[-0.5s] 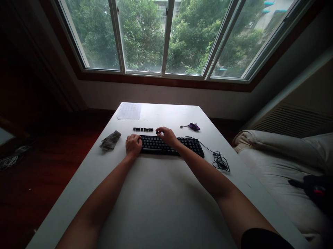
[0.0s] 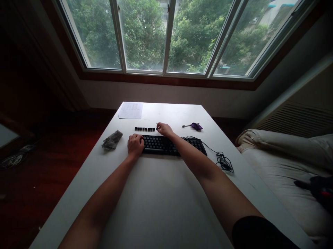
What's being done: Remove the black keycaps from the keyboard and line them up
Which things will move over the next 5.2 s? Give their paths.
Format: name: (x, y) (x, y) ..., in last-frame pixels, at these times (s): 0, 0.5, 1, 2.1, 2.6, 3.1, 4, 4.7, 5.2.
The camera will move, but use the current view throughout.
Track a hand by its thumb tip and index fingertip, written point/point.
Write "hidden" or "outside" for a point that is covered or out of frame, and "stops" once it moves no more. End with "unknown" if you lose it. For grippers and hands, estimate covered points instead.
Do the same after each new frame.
thin keycap puller tool: (158, 125) (156, 124) (156, 125) (175, 127) (170, 129) (170, 130) (174, 132) (163, 139) (162, 142)
left hand: (142, 140)/(144, 139) (141, 140)/(143, 139) (142, 140)/(143, 139) (143, 140)/(144, 139) (143, 140)/(144, 139) (142, 140)/(144, 139) (143, 140)/(144, 139) (156, 147)/(157, 142) (155, 147)/(157, 143)
right hand: (159, 130)/(158, 128) (157, 130)/(156, 128) (157, 130)/(156, 128) (175, 129)/(174, 130) (170, 128)/(170, 129) (169, 131)/(169, 132) (175, 133)/(174, 133) (163, 141)/(162, 140) (163, 143)/(161, 143)

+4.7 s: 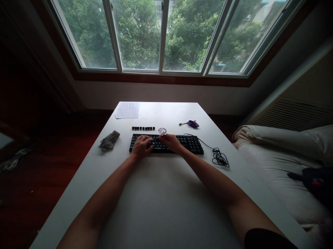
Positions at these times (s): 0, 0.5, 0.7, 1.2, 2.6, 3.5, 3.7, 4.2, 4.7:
thin keycap puller tool: (160, 137) (158, 141) (159, 139) (161, 140) (151, 140) (155, 123) stops
black keycap: hidden hidden hidden hidden (151, 142) (156, 128) stops
left hand: (153, 145)/(154, 140) (152, 145)/(154, 142) (152, 144)/(153, 141) (151, 145)/(153, 139) (143, 140)/(145, 140) stops
right hand: (160, 139)/(158, 139) (159, 141)/(157, 142) (159, 142)/(157, 142) (162, 138)/(162, 139) (151, 141)/(152, 139) (157, 130)/(157, 127) stops

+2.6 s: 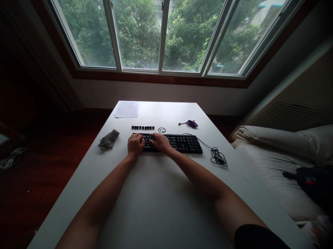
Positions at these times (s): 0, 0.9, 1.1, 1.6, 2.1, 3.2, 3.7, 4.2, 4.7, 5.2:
thin keycap puller tool: (151, 139) (154, 122) (154, 122) (154, 122) (153, 122) (171, 126) (169, 128) (173, 129) (173, 128) (165, 131)
black keycap: (150, 140) (156, 127) stops
right hand: (151, 140)/(152, 138) (156, 129)/(156, 126) (155, 129)/(156, 126) (155, 128)/(156, 126) (155, 128)/(156, 126) (171, 126)/(170, 126) (168, 128)/(168, 128) (173, 129)/(173, 128) (174, 127)/(174, 127) (166, 131)/(165, 130)

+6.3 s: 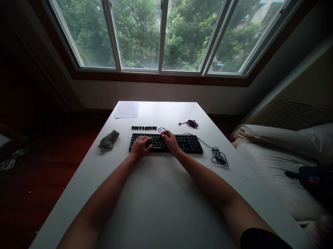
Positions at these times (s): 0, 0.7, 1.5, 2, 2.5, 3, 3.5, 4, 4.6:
thin keycap puller tool: (155, 138) (154, 139) (155, 133) (156, 124) stops
black keycap: hidden (154, 141) (155, 134) (159, 126) (158, 128) stops

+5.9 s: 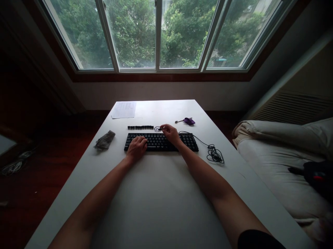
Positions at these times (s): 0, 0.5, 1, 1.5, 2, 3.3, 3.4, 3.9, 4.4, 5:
thin keycap puller tool: (162, 128) (154, 127) (157, 122) (154, 122) (153, 123) (156, 118) (154, 119) (151, 120) stops
right hand: (163, 129)/(160, 128) (155, 129)/(153, 126) (157, 125)/(157, 123) (155, 122)/(154, 121) (154, 124)/(153, 123) (155, 124)/(156, 123) (153, 125)/(154, 124) (151, 126)/(151, 125) stops

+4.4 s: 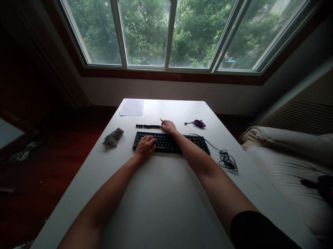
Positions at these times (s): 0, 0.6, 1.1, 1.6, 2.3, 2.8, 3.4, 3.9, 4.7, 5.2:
thin keycap puller tool: (162, 120) (161, 121) (161, 121) (161, 121) (177, 121) (174, 130) (173, 132) (171, 134) (154, 132) (153, 132)
left hand: (155, 145)/(157, 142) (155, 145)/(158, 142) (155, 145)/(157, 142) (155, 145)/(158, 142) (156, 145)/(158, 142) (159, 149)/(161, 142) (160, 153)/(161, 143) (160, 153)/(161, 143) (138, 135)/(139, 137) (138, 135)/(139, 136)
right hand: (162, 126)/(162, 126) (163, 126)/(161, 125) (163, 126)/(161, 126) (162, 127)/(162, 126) (176, 121)/(172, 125) (174, 133)/(171, 130) (173, 133)/(170, 133) (170, 136)/(168, 133) (154, 135)/(153, 133) (154, 135)/(152, 133)

